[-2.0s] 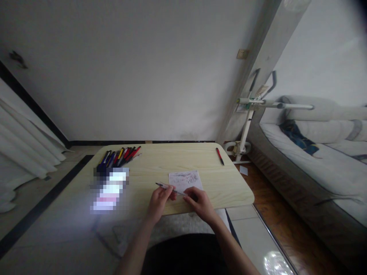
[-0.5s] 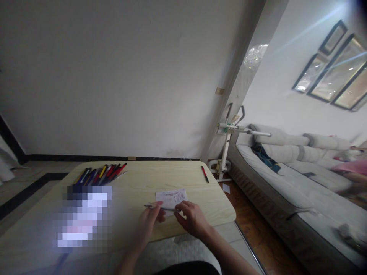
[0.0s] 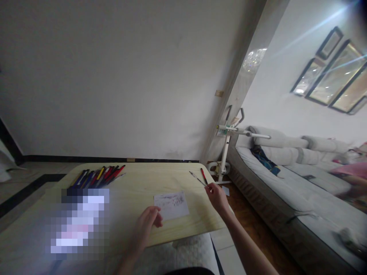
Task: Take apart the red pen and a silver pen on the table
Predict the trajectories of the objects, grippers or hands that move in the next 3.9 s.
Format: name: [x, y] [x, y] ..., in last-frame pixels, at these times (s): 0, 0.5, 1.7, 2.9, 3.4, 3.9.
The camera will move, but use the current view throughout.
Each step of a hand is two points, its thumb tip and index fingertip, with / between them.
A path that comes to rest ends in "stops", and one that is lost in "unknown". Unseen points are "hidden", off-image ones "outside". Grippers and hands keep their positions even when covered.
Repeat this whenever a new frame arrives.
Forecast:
left hand: [158, 211]/[161, 212] [159, 212]/[161, 217] [158, 212]/[161, 220] [157, 214]/[161, 220] [121, 188]/[121, 189] [118, 181]/[116, 181]
right hand: [208, 188]/[208, 190] [207, 187]/[207, 187] [204, 183]/[206, 182] [202, 183]/[205, 183] [200, 193]/[198, 190] [200, 193]/[198, 191]

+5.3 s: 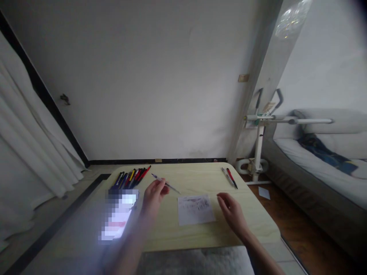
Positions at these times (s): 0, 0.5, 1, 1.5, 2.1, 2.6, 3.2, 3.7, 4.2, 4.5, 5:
silver pen: [166, 184] [183, 207] [180, 214] [181, 216] [180, 218] [180, 218] [180, 219] [180, 222] stops
left hand: [165, 183]/[166, 181] [181, 206]/[183, 212] [180, 209]/[181, 224] [184, 212]/[184, 228] [182, 212]/[184, 231] [184, 214]/[183, 231] [180, 213]/[182, 236] [180, 215]/[187, 236] [182, 217]/[192, 232] [181, 217]/[193, 228] [183, 217]/[186, 238]
right hand: [220, 198]/[218, 197] [200, 206]/[199, 221] [198, 212]/[197, 227] [198, 215]/[200, 230] [198, 216]/[199, 230] [198, 218]/[198, 230] [199, 218]/[199, 231] [199, 217]/[200, 230] [201, 216]/[200, 228] [201, 216]/[200, 227] [199, 219]/[199, 229]

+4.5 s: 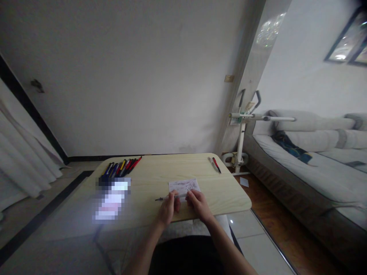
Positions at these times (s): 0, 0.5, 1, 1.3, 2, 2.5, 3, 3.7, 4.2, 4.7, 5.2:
left hand: [172, 193]/[181, 203] [173, 193]/[176, 211] [173, 193]/[176, 211] [170, 192]/[176, 211] [173, 191]/[178, 207] [172, 190]/[176, 209] [175, 191]/[176, 209] [174, 190]/[173, 208] [172, 189]/[172, 206] [175, 191]/[174, 208] [173, 190]/[175, 208]
right hand: [189, 192]/[188, 202] [187, 194]/[187, 203] [187, 193]/[187, 204] [187, 192]/[188, 205] [190, 191]/[190, 206] [186, 193]/[184, 205] [186, 195]/[187, 207] [184, 197]/[185, 207] [182, 199]/[181, 204] [186, 194]/[186, 206] [186, 195]/[185, 206]

